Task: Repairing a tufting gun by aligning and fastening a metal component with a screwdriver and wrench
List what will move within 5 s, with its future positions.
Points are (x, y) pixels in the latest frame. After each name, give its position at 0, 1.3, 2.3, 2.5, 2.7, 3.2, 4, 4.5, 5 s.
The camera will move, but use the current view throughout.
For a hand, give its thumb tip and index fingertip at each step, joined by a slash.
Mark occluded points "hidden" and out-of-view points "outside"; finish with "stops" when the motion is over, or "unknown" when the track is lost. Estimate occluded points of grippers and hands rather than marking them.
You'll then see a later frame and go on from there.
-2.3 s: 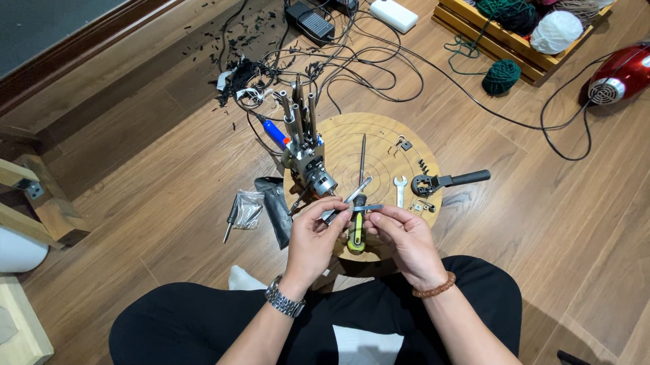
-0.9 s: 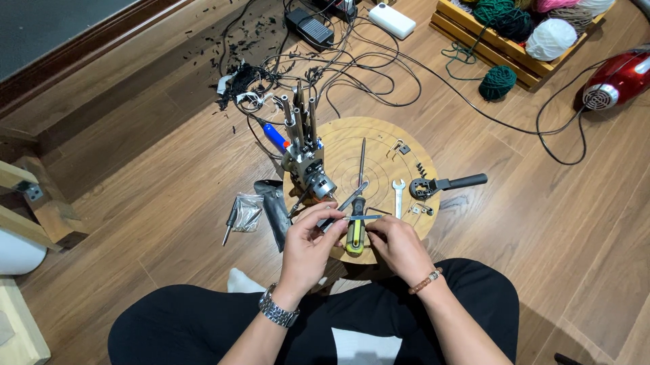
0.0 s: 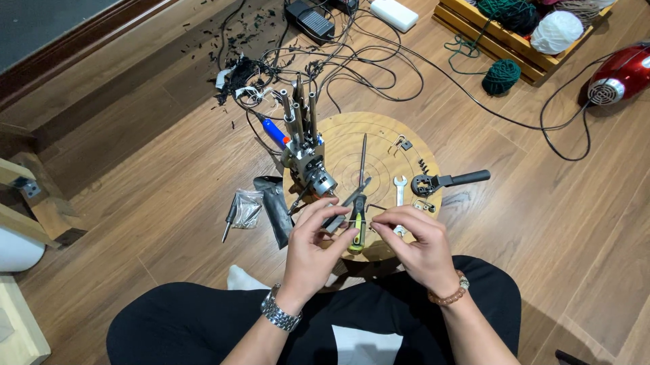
metal slider block with blade: (338, 216) (332, 208) (338, 211) (339, 211) (338, 212) (325, 208) (337, 212) (336, 211) (329, 205)
thin flat metal strip: (362, 223) (364, 220) (372, 222) (373, 222) (373, 222) (369, 220) (375, 222) (375, 222) (378, 228)
left hand: (354, 230)/(347, 211) (350, 225)/(354, 219) (358, 228)/(360, 222) (359, 228)/(361, 222) (359, 228)/(361, 222) (346, 225)/(349, 217) (357, 230)/(360, 223) (357, 229)/(359, 220) (352, 228)/(355, 220)
right hand: (375, 223)/(371, 219) (379, 224)/(381, 219) (382, 223)/(388, 222) (382, 223)/(388, 223) (382, 223)/(389, 223) (375, 233)/(392, 201) (378, 226)/(390, 226) (379, 226)/(390, 222) (391, 237)/(391, 229)

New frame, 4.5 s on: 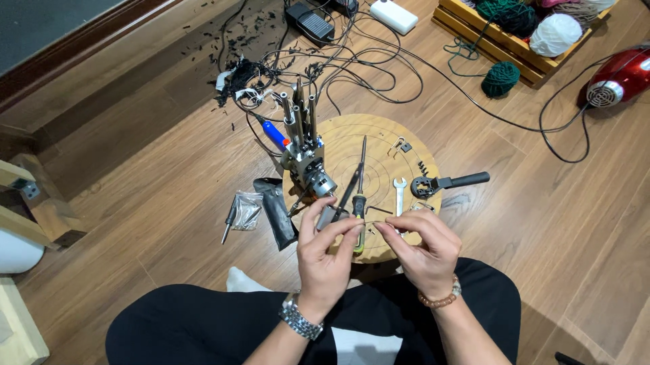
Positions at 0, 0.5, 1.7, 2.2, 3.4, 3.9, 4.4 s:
metal slider block with blade: (335, 211) (328, 205) (331, 205) (345, 225) (341, 240) stops
thin flat metal strip: (374, 222) (377, 227) (382, 227) (385, 225) (365, 234) (362, 237) (356, 243)
left hand: (356, 229)/(358, 219) (350, 227)/(353, 219) (358, 228)/(359, 221) (360, 240)/(337, 188) (357, 251)/(346, 198) (356, 252)/(347, 197) (359, 255)/(353, 201)
right hand: (378, 225)/(389, 222) (390, 237)/(390, 229) (404, 249)/(405, 227) (407, 232)/(405, 224) (387, 236)/(378, 230) (385, 245)/(379, 238) (382, 251)/(371, 242)

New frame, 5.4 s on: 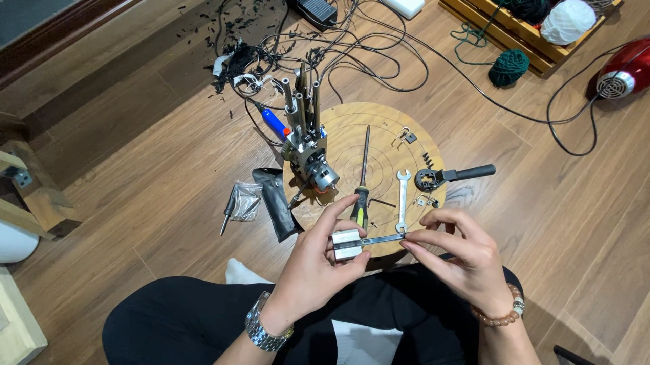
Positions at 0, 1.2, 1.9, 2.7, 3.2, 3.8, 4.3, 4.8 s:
metal slider block with blade: (353, 243) (354, 244) (354, 245) (355, 246) (345, 241) (330, 234) (335, 236) (345, 243)
thin flat metal strip: (383, 239) (382, 240) (383, 241) (383, 242) (372, 236) (358, 225) (363, 227) (369, 236)
left hand: (368, 255)/(359, 198) (369, 256)/(360, 198) (370, 258)/(361, 199) (370, 260)/(362, 198) (359, 256)/(349, 197) (344, 246)/(330, 196) (347, 250)/(334, 196) (357, 257)/(348, 201)
right hand: (408, 245)/(407, 234) (407, 247)/(405, 236) (408, 248)/(409, 236) (409, 249)/(408, 237) (423, 237)/(426, 230) (380, 233)/(383, 227) (389, 224)/(389, 224) (390, 235)/(391, 227)

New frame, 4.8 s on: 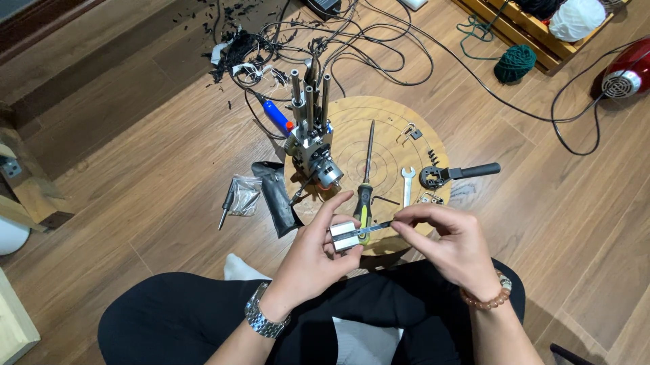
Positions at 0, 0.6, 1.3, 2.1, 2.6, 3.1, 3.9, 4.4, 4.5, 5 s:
thin flat metal strip: (374, 228) (377, 232) (384, 238) (382, 240) (382, 240) (385, 238) (375, 233) stops
left hand: (362, 249)/(354, 193) (366, 255)/(360, 197) (368, 258)/(365, 200) (368, 259)/(368, 203) (368, 259)/(367, 201) (359, 243)/(355, 197) (348, 236)/(343, 192) (346, 232)/(343, 195) (346, 233)/(343, 196) (348, 236)/(345, 200)
right hand: (395, 228)/(397, 220) (389, 235)/(388, 226) (377, 246)/(373, 238) (372, 249)/(367, 240) (374, 249)/(367, 233) (403, 246)/(403, 224) stops

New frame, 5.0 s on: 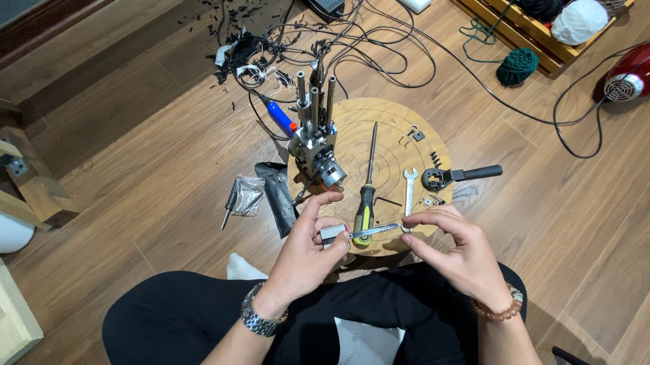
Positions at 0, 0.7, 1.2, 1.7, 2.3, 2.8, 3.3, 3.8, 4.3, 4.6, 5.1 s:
metal slider block with blade: (342, 236) (345, 240) (345, 240) (358, 226) (363, 225) (362, 225) (363, 226) (354, 229) stops
thin flat metal strip: (374, 231) (374, 237) (374, 238) (383, 214) (380, 202) (380, 202) (380, 202) (373, 205) (372, 206) (372, 208) (377, 212)
left hand: (348, 235)/(345, 199) (354, 238)/(350, 200) (355, 239)/(348, 200) (357, 232)/(351, 195) (367, 239)/(361, 199) (368, 237)/(361, 200) (367, 233)/(355, 198) (355, 231)/(341, 195) stops
right hand: (404, 241)/(404, 224) (398, 245)/(395, 235) (399, 246)/(396, 236) (388, 233)/(388, 224) (372, 233)/(371, 224) (373, 230)/(370, 225) (375, 227)/(372, 222) (418, 204)/(416, 193) (411, 203)/(407, 198) (391, 216)/(387, 209) (393, 213)/(393, 200)

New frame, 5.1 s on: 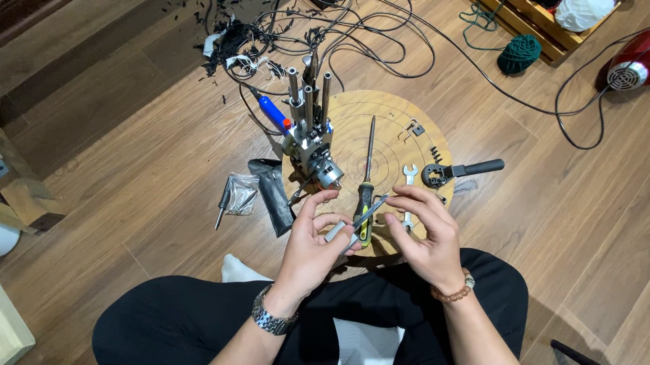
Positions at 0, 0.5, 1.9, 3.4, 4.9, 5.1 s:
thin flat metal strip: (372, 211) (374, 219) (375, 229) (377, 234) stops
right hand: (388, 213)/(387, 199) (381, 225)/(376, 219) (393, 233)/(397, 226) (389, 240)/(401, 231) (394, 244)/(396, 239) (395, 244)/(404, 233)

